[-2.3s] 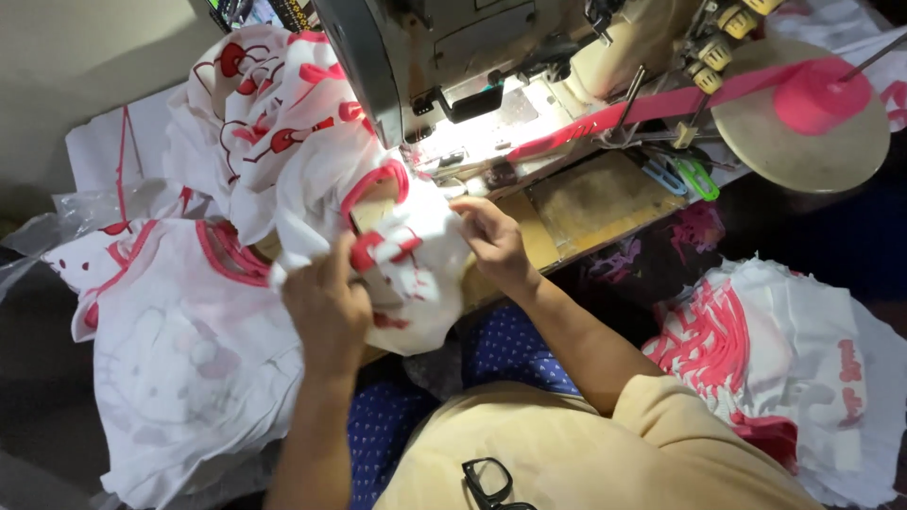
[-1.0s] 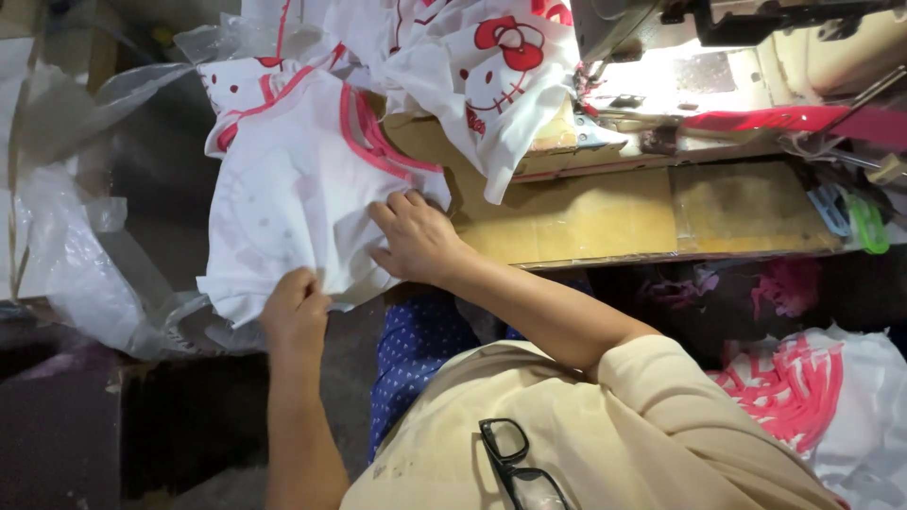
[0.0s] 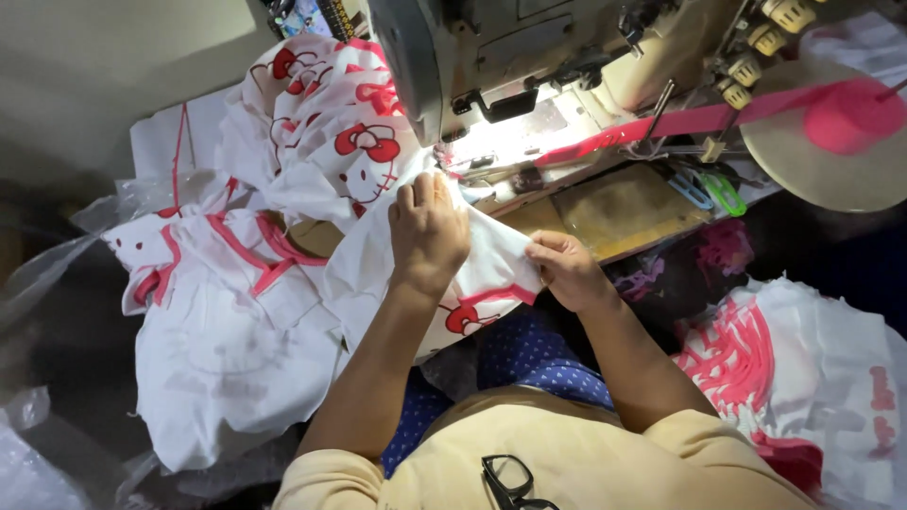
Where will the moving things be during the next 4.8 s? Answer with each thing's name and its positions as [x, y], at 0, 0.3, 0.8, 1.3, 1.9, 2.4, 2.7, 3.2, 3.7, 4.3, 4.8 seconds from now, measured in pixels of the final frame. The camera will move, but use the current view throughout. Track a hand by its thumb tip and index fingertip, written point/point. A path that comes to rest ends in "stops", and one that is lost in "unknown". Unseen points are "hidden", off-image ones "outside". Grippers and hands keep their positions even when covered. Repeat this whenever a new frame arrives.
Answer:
white Hello Kitty shirt with pink trim: [425, 272] [440, 256] [430, 257] [420, 237] [415, 234] [416, 240] [383, 182] [349, 192] [366, 186] stops
white Hello Kitty shirt with pink trim: [234, 340] [234, 340] [234, 340] [234, 340] [234, 340] [234, 340] [234, 340] [234, 340] [228, 327] [226, 330] [433, 277]
left hand: [457, 202]/[439, 178] [419, 231]/[423, 207] [375, 202]/[360, 183] [396, 247]/[406, 215] [420, 302]/[423, 254] [401, 316]/[418, 275] [350, 195]/[368, 166] [270, 319]/[271, 315] [305, 381]/[304, 375] [263, 356]/[210, 367] [446, 217]/[442, 194]
right hand: [527, 248]/[525, 254] [522, 239]/[521, 239] [506, 273]/[508, 278] [494, 251]/[499, 256] [470, 242]/[470, 234] [483, 247]/[484, 220] [462, 195]/[454, 190] [377, 225]/[365, 204] [321, 267]/[308, 274] [359, 283]/[343, 260] [507, 264]/[494, 249]

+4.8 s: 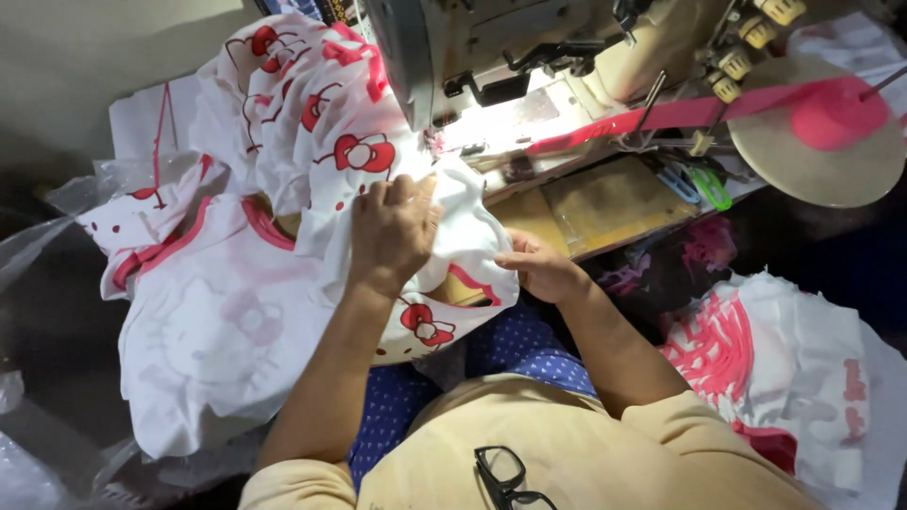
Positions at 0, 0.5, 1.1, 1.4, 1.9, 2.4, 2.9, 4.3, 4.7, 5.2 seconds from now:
white Hello Kitty shirt with pink trim: [418, 269] [423, 271] [423, 266] [426, 251] [416, 249] [415, 234] [397, 226] [276, 118] stops
white Hello Kitty shirt with pink trim: [220, 329] [220, 329] [220, 329] [220, 329] [220, 329] [220, 329] [220, 329] [214, 324] [391, 289] [402, 265]
left hand: [433, 209]/[429, 186] [440, 223]/[440, 188] [447, 200]/[426, 165] [409, 242]/[410, 221] [362, 178]/[339, 172] [399, 266]/[366, 213] [344, 273]/[335, 254] [222, 372]/[218, 374] [425, 223]/[441, 195] [445, 194]/[429, 177]
right hand: [494, 257]/[481, 242] [482, 258]/[473, 256] [501, 238]/[503, 244] [499, 239]/[500, 240] [485, 263]/[489, 268] [479, 244]/[473, 216] [471, 210]/[460, 191] [315, 300]/[298, 289] [467, 267]/[457, 257] [501, 225]/[501, 230]

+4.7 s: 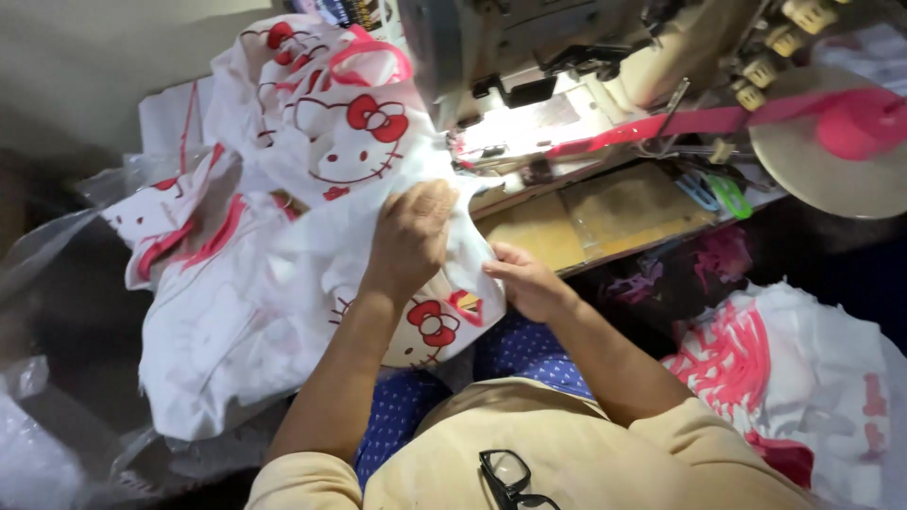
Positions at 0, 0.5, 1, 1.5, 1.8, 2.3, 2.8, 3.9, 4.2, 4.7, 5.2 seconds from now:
white Hello Kitty shirt with pink trim: [404, 283] [417, 258] [453, 255] [435, 222] [433, 220] [404, 184] [352, 173] stops
white Hello Kitty shirt with pink trim: [227, 319] [227, 319] [227, 319] [227, 319] [227, 319] [227, 319] [227, 319] [235, 317] [241, 322] [420, 270] [432, 254]
left hand: [440, 218]/[457, 191] [460, 190]/[445, 173] [404, 268]/[411, 240] [356, 164]/[340, 135] [403, 217]/[390, 187] [370, 206]/[396, 169] [308, 246]/[295, 215] [295, 380]/[299, 384] [164, 338]/[155, 327] [454, 208]/[451, 182] [449, 189]/[448, 170]
right hand: [480, 264]/[470, 253] [514, 222]/[515, 228] [523, 250]/[525, 255] [497, 251]/[495, 255] [500, 240]/[492, 211] [484, 207]/[471, 189] [382, 250]/[371, 238] [329, 286]/[313, 263] [345, 286]/[309, 257] [521, 235]/[486, 237] [516, 232]/[515, 225]

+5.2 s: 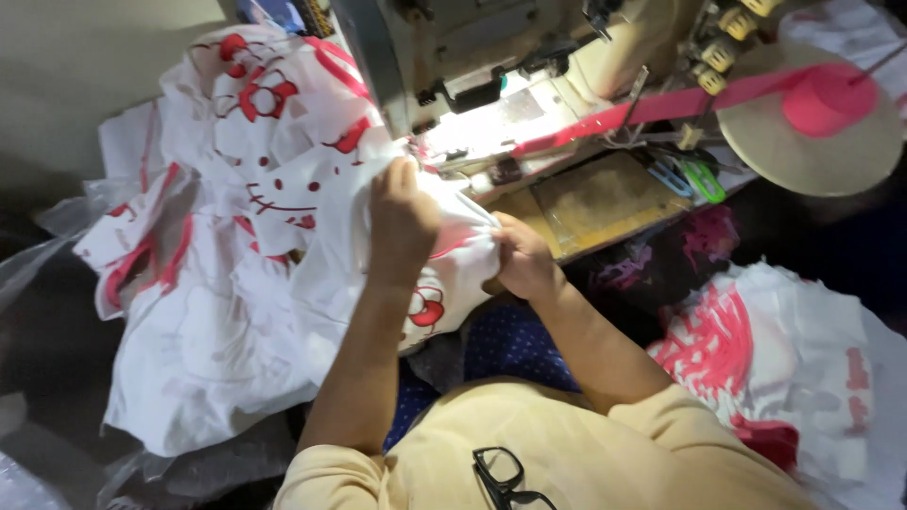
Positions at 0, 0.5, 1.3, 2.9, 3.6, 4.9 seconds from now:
white Hello Kitty shirt with pink trim: [404, 262] [422, 263] [403, 238] [326, 201] [331, 186] [331, 186]
white Hello Kitty shirt with pink trim: [213, 340] [213, 340] [213, 340] [210, 338] [214, 355] [401, 287]
left hand: [418, 195]/[415, 176] [368, 279]/[366, 249] [341, 174]/[330, 168] [308, 385]/[292, 373] [136, 449]/[149, 441] [428, 200]/[413, 187]
right hand: [489, 233]/[487, 226] [494, 268]/[489, 270] [469, 240]/[464, 238] [306, 243]/[311, 236] [283, 295]/[258, 260] [491, 242]/[486, 240]

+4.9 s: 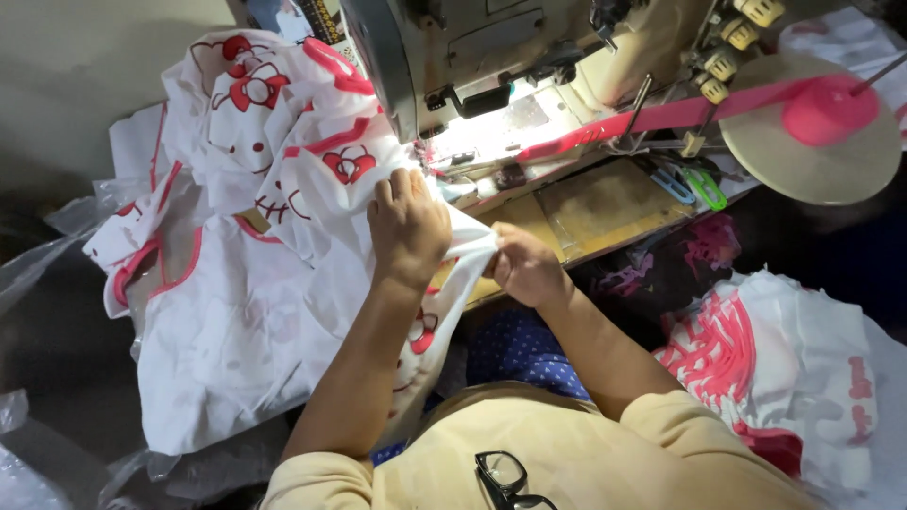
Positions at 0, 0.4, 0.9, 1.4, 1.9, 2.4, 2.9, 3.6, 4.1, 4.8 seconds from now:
white Hello Kitty shirt with pink trim: [404, 283] [422, 266] [429, 257] [396, 238] [409, 238] [398, 229] [392, 217] [337, 178] [311, 165] [311, 165]
white Hello Kitty shirt with pink trim: [234, 340] [234, 340] [234, 340] [234, 340] [234, 340] [234, 340] [234, 340] [234, 340] [222, 324] [207, 346]
left hand: [432, 199]/[418, 185] [408, 269]/[413, 245] [390, 278]/[379, 240] [307, 151]/[289, 140] [420, 298]/[420, 232] [402, 295]/[429, 268] [378, 280]/[412, 256] [297, 229]/[279, 189] [321, 342]/[323, 347] [130, 348]/[92, 355]
right hand: [494, 241]/[488, 240] [492, 225]/[478, 227] [504, 258]/[505, 262] [462, 249]/[461, 254] [457, 265]/[469, 263] [471, 256]/[467, 218] [477, 244]/[472, 217] [370, 224]/[361, 200] [334, 279]/[321, 279] [312, 339]/[301, 328]

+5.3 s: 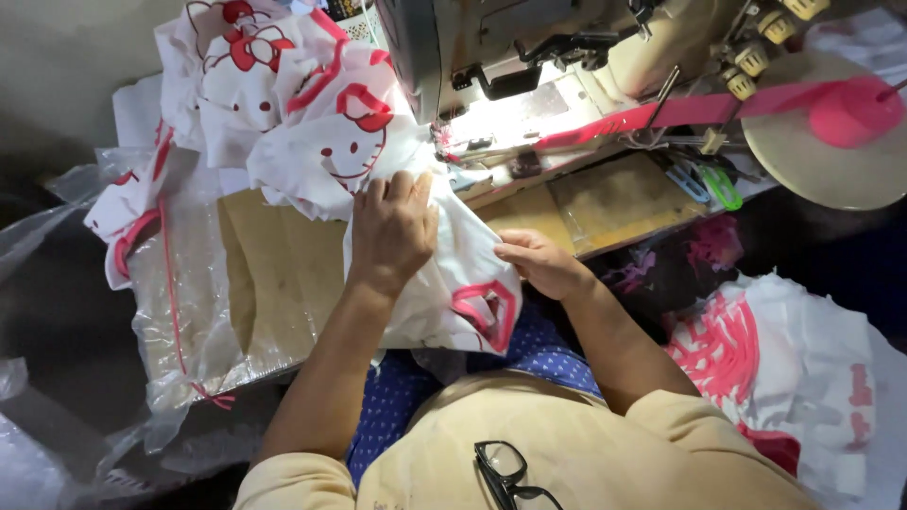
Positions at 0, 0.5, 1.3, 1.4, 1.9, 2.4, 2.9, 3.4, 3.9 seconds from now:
white Hello Kitty shirt with pink trim: [432, 269] [443, 255] [432, 242] [434, 235] [421, 247] [420, 242] [414, 236] [412, 228] [410, 240]
left hand: [429, 204]/[430, 175] [427, 176]/[429, 149] [391, 199]/[374, 181] [389, 197]/[374, 173] [448, 280]/[444, 261] [437, 267]/[421, 223] [413, 228]/[392, 185] [417, 279]/[380, 205] [392, 290]/[394, 250]
right hand: [495, 251]/[484, 252] [503, 228]/[502, 227] [484, 203]/[477, 205] [481, 205]/[478, 210] [477, 222]/[473, 212] [469, 248]/[478, 241] [499, 249]/[505, 257] [466, 231]/[467, 225] [487, 241]/[488, 205]

